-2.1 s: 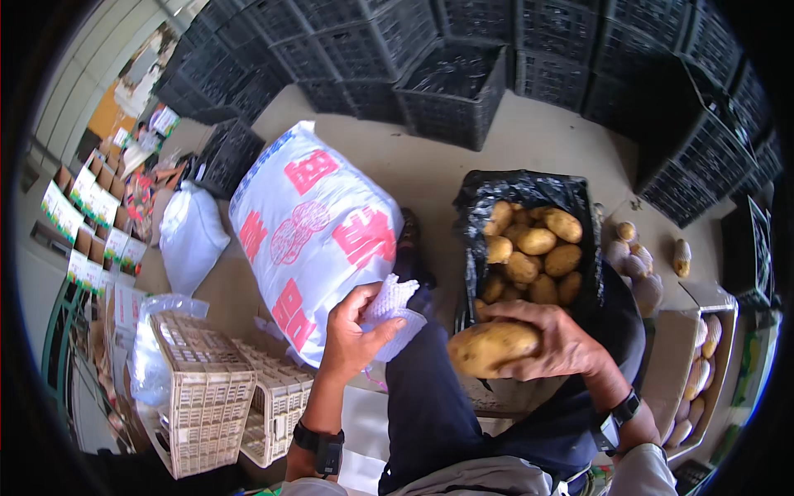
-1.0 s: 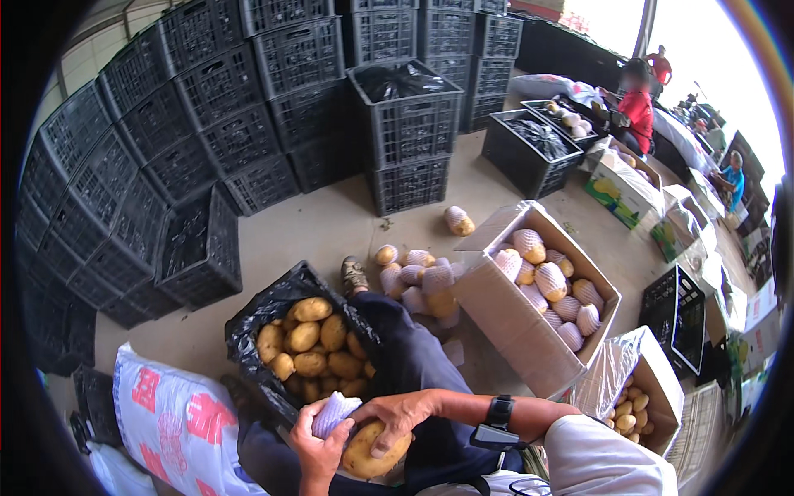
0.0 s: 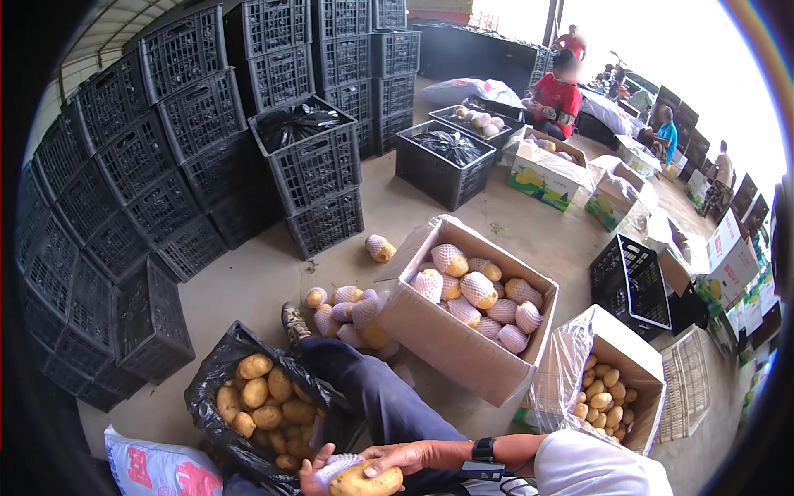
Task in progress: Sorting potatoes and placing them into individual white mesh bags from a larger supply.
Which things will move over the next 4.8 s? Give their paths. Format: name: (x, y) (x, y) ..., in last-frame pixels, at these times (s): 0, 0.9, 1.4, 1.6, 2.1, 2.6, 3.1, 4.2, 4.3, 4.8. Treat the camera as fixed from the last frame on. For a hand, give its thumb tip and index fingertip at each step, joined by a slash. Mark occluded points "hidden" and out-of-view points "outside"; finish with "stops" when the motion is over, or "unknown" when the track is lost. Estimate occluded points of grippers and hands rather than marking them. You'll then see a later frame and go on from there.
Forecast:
yellow potato: (366, 480) (350, 431) (505, 273) (502, 290) stops
white foam mesh sleeve: (337, 469) (331, 418) (502, 269) (499, 286) stops
yellow potato: (254, 366) (254, 366) (254, 366) (254, 366) (254, 366) (259, 358) (266, 375) (320, 454) (327, 464) (344, 487)
white foam mesh sleeve: hidden hidden hidden hidden (318, 435) (318, 435) (318, 435) (295, 449) (298, 452) (320, 468)
left hand: (308, 464)/(334, 449) (335, 432)/(328, 420) (310, 455)/(298, 439) (235, 481)/(223, 473) outside outside (227, 477)/(222, 469) (299, 455)/(290, 448) (308, 459)/(299, 453) (300, 472)/(317, 455)
right hand: (367, 470)/(354, 481) (350, 412)/(340, 421) (503, 291)/(515, 267) (511, 294)/(512, 282) (284, 399)/(263, 380) (279, 359)/(257, 343) (276, 356)/(270, 364) (334, 458)/(307, 434) (338, 469)/(311, 453) (348, 475)/(334, 484)

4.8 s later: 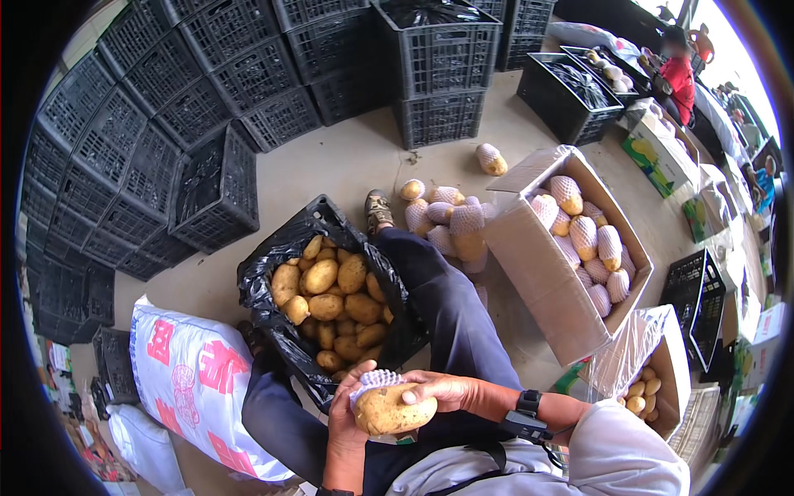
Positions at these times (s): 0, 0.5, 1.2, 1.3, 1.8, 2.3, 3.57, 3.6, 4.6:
yellow potato: (395, 410) (408, 337) (584, 185) (557, 198) hidden hidden hidden hidden hidden
white foam mesh sleeve: (376, 382) (394, 315) (582, 180) (555, 194) hidden hidden hidden hidden hidden
yellow potato: (351, 274) (351, 274) (351, 274) (351, 274) (351, 274) (351, 274) (359, 277) (359, 278) (292, 430)
left hand: (350, 380)/(374, 364) (399, 344)/(398, 331) (399, 372)/(398, 356) (403, 375)/(403, 360) (329, 367)/(321, 355) (268, 419)/(267, 417) (271, 438)/(276, 437) (269, 437)/(274, 435) (277, 442)/(277, 443)
right hand: (406, 398)/(381, 402) (417, 314)/(401, 316) (579, 200)/(592, 181) (558, 206)/(564, 186) (544, 201)/(545, 187) (365, 283)/(353, 275) (375, 285)/(357, 264) (372, 286)/(358, 264) (302, 440)/(273, 407)

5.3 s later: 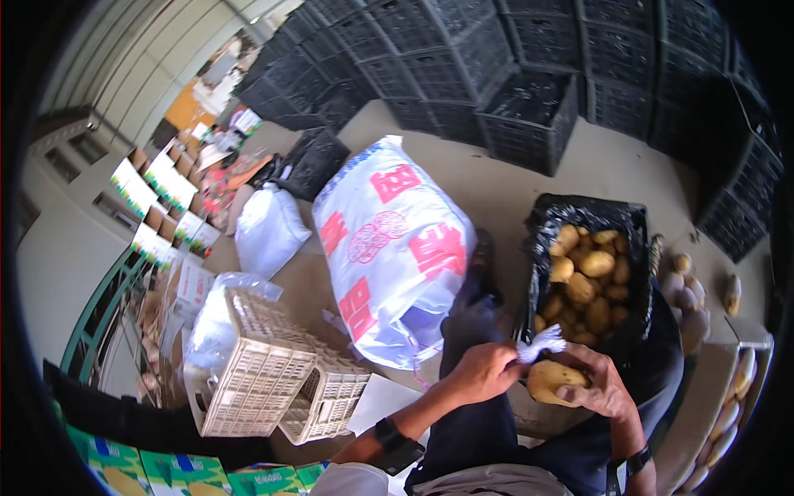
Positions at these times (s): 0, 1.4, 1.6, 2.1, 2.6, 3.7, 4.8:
yellow potato: (557, 383) (572, 394) (573, 395) (556, 414) (578, 411) hidden hidden
white foam mesh sleeve: (541, 343) (545, 365) (546, 369) (563, 380) (588, 383) hidden hidden
large yellow potato: (566, 238) (566, 238) (566, 238) (566, 238) (566, 238) (566, 238) (580, 250)
left hand: (522, 370)/(521, 362) (519, 381)/(520, 373) (521, 383)/(521, 375) (537, 392)/(536, 388) (562, 381)/(578, 377) (591, 376)/(603, 355) (424, 327)/(420, 323)
right hand: (557, 399)/(555, 353) (569, 407)/(571, 370) (570, 412)/(570, 374) (556, 420)/(549, 393) (611, 417)/(575, 405) unknown

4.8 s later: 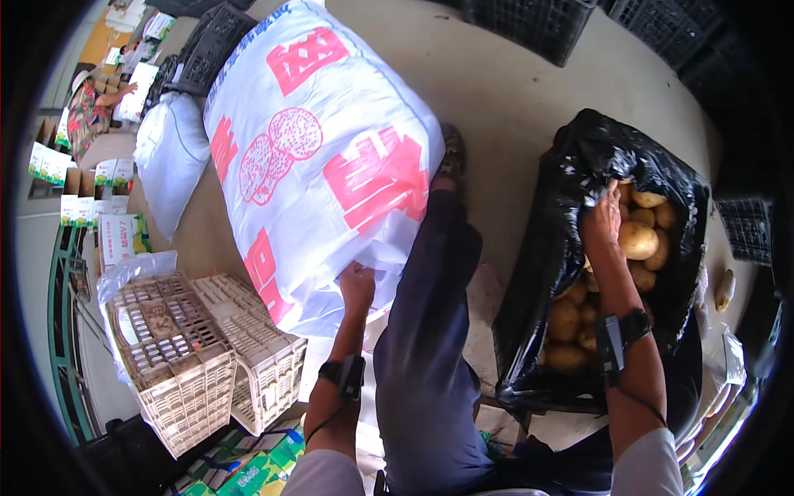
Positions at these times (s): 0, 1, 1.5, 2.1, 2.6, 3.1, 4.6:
large yellow potato: (610, 205) (646, 285) outside outside outside (645, 480) (674, 474)
white foam mesh sleeve: hidden hidden (424, 377) (587, 479) (625, 449) (647, 445) (670, 471)
left hand: (367, 269)/(361, 260) (373, 285)/(366, 280) (411, 389)/(411, 372) (589, 483)/(599, 459) (616, 446)/(639, 413) (651, 457)/(670, 447) (589, 423)/(604, 408)
right hand: (585, 198)/(595, 180) (687, 296)/(652, 270) outside/(615, 424) outside/(565, 474) (633, 486)/(614, 450) (647, 460)/(647, 424) (668, 481)/(671, 476)

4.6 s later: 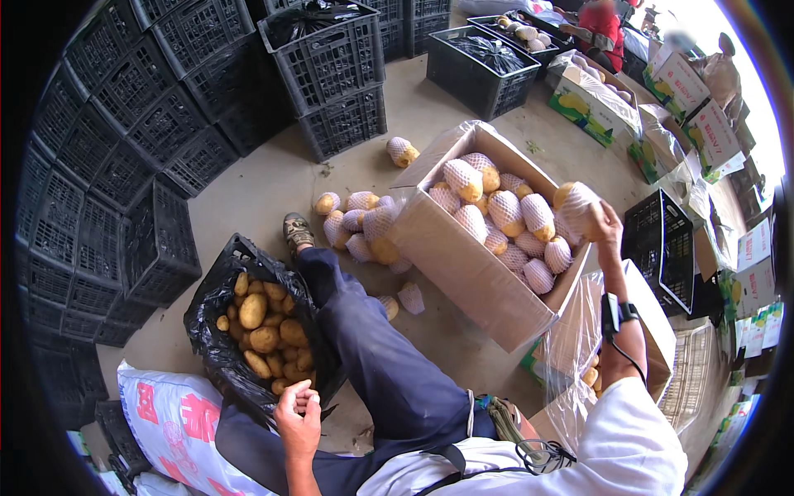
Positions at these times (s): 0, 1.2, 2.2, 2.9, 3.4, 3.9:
yellow potato: hidden hidden (324, 312) (276, 335) (256, 464) (273, 461)
white foam mesh sleeve: hidden hidden hidden (268, 466) (242, 467) (245, 448)
white foam mesh sleeve: hidden hidden hidden hidden outside (245, 477)
left hand: (314, 398)/(308, 384) (275, 451)/(270, 451) (262, 459)/(264, 461) (271, 466)/(277, 463) (239, 491)/(236, 480) (250, 467)/(249, 464)
right hand: (591, 213)/(591, 204) (316, 336)/(307, 317) (325, 326)/(310, 297) (259, 328)/(279, 325) (250, 469)/(238, 441) (262, 463)/(248, 437)

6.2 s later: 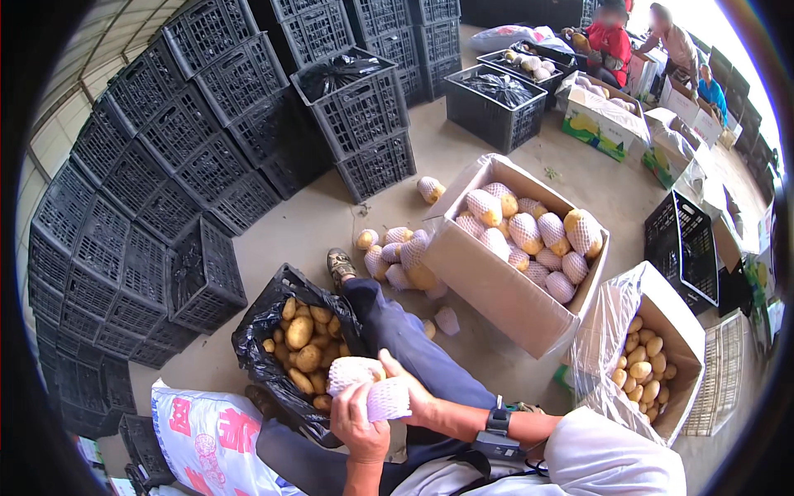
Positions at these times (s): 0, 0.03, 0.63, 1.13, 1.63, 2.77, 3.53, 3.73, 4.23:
yellow potato: (359, 376) (361, 374) (533, 264) hidden hidden hidden (518, 277) stops
white foam mesh sleeve: (352, 374) (355, 372) (531, 262) hidden hidden hidden (517, 275) stops
white foam mesh sleeve: (388, 399) (393, 400) (375, 393) (398, 361) (392, 340) (344, 353) (352, 357) (345, 363) (408, 311)
smooth oval yellow potato: (299, 332) (299, 332) (299, 332) (299, 332) (300, 332) (342, 382) (348, 393) (342, 385) (410, 323)
left hand: (378, 399)/(368, 386) (384, 399)/(374, 386) (381, 395)/(383, 392) (402, 369)/(408, 359) (312, 346)/(287, 338) (359, 401)/(329, 361) (345, 412)/(350, 383) (346, 395)/(348, 377) (413, 372)/(383, 344)
right hand: (373, 358)/(352, 366) (377, 356)/(353, 367) (539, 272)/(545, 256) (411, 354)/(402, 337) (399, 334)/(399, 325) (357, 357)/(349, 348) (353, 331)/(361, 340) (349, 382)/(349, 371) (418, 317)/(415, 298)

